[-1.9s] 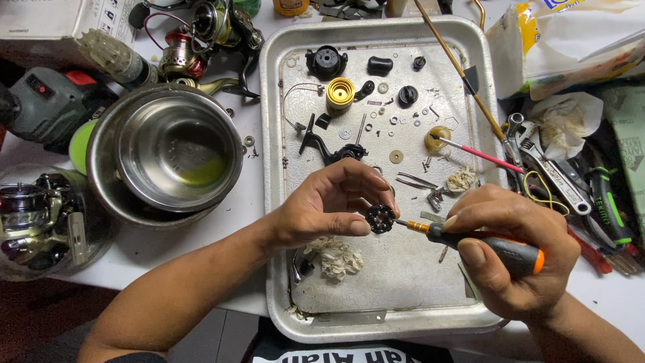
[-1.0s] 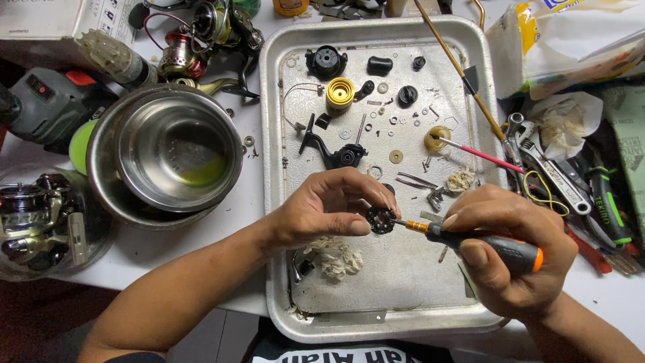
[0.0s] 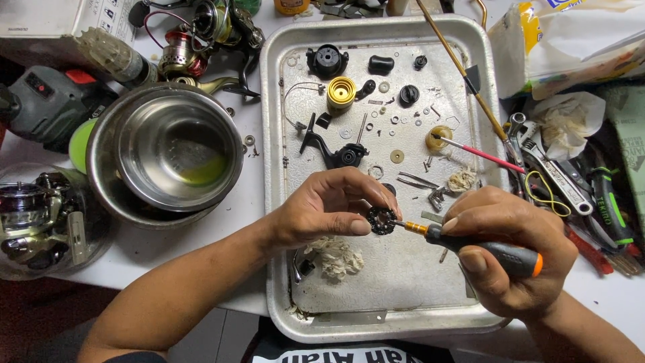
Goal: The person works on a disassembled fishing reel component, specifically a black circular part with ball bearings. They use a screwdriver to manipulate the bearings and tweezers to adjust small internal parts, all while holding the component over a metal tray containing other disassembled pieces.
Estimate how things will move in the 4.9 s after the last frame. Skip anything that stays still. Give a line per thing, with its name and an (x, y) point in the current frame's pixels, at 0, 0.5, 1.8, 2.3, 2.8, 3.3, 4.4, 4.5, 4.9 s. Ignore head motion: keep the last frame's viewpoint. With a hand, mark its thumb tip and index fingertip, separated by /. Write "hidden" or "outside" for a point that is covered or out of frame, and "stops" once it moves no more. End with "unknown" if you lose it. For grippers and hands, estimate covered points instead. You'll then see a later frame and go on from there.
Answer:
black circular bearing housing: (382, 221) (382, 221) (381, 235) (378, 226) (384, 210) (384, 196) (361, 214) stops
black and orange screwdriver: (474, 246) (473, 246) (471, 235) (489, 206) (500, 192) (455, 181) (374, 214) (376, 214) (414, 198)
left hand: (368, 228)/(379, 203) (365, 226)/(378, 202) (366, 246)/(385, 210) (366, 242)/(387, 197) (377, 231)/(395, 185) (375, 209)/(384, 149) (343, 156)/(340, 115) (347, 160)/(347, 127) (377, 219)/(372, 183)
right hand: (469, 252)/(453, 225) (472, 253)/(454, 226) (472, 239)/(450, 223) (496, 196)/(474, 188) (501, 180)/(482, 168) (413, 209)/(406, 174) (367, 226)/(361, 199) (364, 226)/(362, 198) (393, 200)/(389, 183)

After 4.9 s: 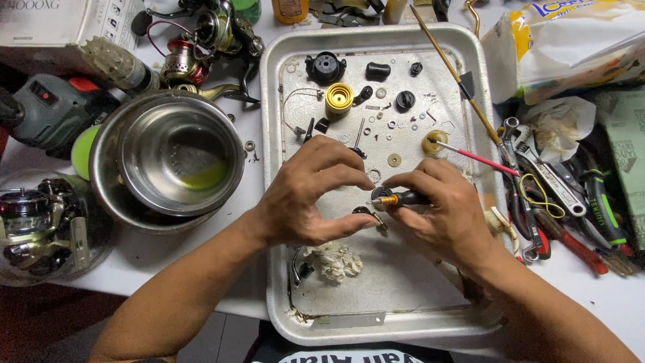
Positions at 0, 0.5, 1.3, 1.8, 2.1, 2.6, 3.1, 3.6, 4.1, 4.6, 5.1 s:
black and orange screwdriver: (411, 199) (418, 197) (454, 192) (421, 257) (399, 288) stops
metal tweezers: (417, 185) (417, 185) (417, 185) (417, 185) (417, 185) (428, 188) (428, 218) (414, 224) (410, 225) (430, 201) (429, 193)
left hand: (376, 221)/(371, 186) (378, 204)/(375, 191) (372, 191)/(372, 181) (369, 184)/(372, 176) (368, 190)/(374, 185) (369, 202)/(380, 198) (375, 222)/(383, 220) (377, 220)/(385, 221) (375, 221)/(385, 218) (373, 211)/(381, 201) (358, 205)/(362, 190)
right hand: (392, 203)/(387, 186) (394, 201)/(395, 186) (425, 201)/(430, 178) (413, 275)/(436, 251) (411, 199)/(427, 177) (429, 195)/(434, 183) (412, 238)/(419, 201) (399, 235)/(401, 217) (398, 233)/(398, 215) (421, 214)/(424, 200) (422, 205)/(426, 193)

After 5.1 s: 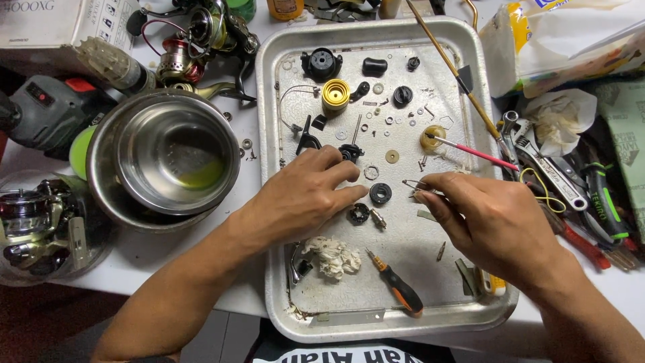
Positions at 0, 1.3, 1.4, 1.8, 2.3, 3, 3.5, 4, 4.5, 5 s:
black circular bearing housing: (359, 214) (359, 214) (357, 213) (363, 210) (372, 216) (388, 218) (386, 213) (370, 187) (373, 190) (375, 195)
metal tweezers: (425, 189) (422, 190) (422, 192) (408, 205) (407, 206) (423, 203) (430, 197) (410, 198) (409, 199) (421, 191)
black round cover: (380, 194) (399, 187) (409, 193) hidden hidden hidden (408, 199) stops
left hand: (356, 202)/(360, 187) (355, 221)/(356, 201) (356, 222)/(352, 198) (363, 226)/(366, 191) (370, 231)/(366, 200) (384, 241)/(392, 200) (379, 236)/(386, 198) (369, 208)/(375, 171) (371, 213)/(378, 176) (373, 218)/(381, 179)
right hand: (420, 201)/(424, 189) (411, 205)/(406, 173) (415, 213)/(419, 181) (391, 221)/(389, 204) (385, 217)/(386, 227) (399, 216)/(405, 232) (414, 202)/(400, 208) (398, 207)/(413, 195) (398, 205)/(413, 197) (413, 200)/(422, 191)

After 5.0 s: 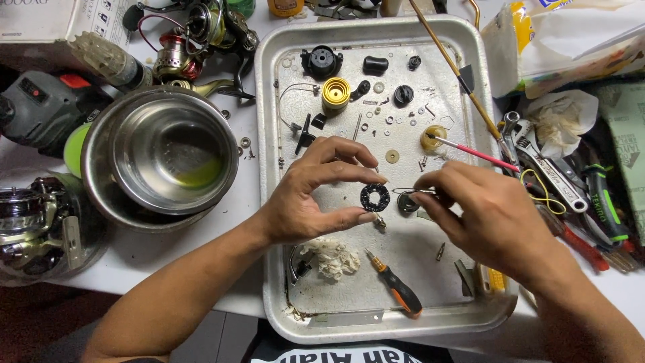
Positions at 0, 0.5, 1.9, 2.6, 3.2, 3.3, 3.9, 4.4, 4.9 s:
black circular bearing housing: (375, 198) (385, 216) (386, 219) (383, 215) (383, 215) (383, 215) (383, 215) (349, 163) (357, 169)
metal tweezers: (421, 192) (433, 218) (430, 220) (429, 220) (429, 222) (429, 221) (425, 221) (401, 195) (371, 203)
left hand: (372, 220)/(381, 180) (380, 237)/(390, 200) (382, 239)/(389, 202) (384, 230)/(383, 196) (387, 225)/(382, 195) (385, 225)/(383, 197) (388, 227)/(383, 196) (357, 183)/(346, 148) (358, 189)/(354, 152)
right hand: (413, 201)/(422, 192) (430, 228)/(437, 208) (422, 230)/(429, 211) (416, 228)/(425, 212) (416, 227)/(423, 213) (415, 226)/(422, 212) (412, 228)/(423, 215) (388, 204)/(394, 191) (363, 205)/(368, 194)

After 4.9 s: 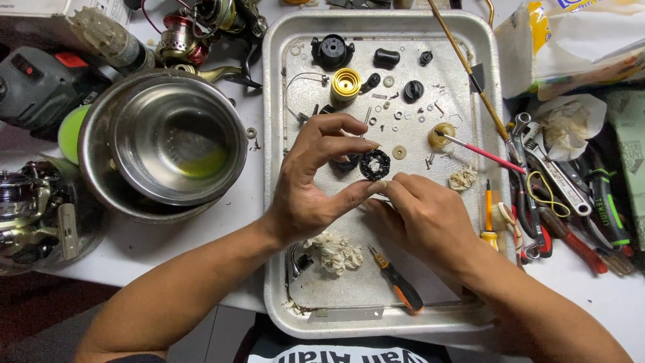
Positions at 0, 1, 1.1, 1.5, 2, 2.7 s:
black circular bearing housing: (375, 164) (379, 170) (379, 170) (382, 178) (388, 191) (387, 192)
metal tweezers: (381, 200) (421, 198) (426, 198) (449, 197) (437, 202) (436, 202)
left hand: (375, 185)/(372, 147) (377, 187)/(377, 151) (378, 189)/(378, 152) (385, 199)/(380, 160) (390, 209)/(385, 170) (388, 209)/(382, 171)
right hand: (372, 202)/(377, 191) (371, 202)/(379, 196) (377, 204)/(378, 193) (449, 204)/(456, 194) (427, 208)/(432, 197) (427, 209)/(432, 198)

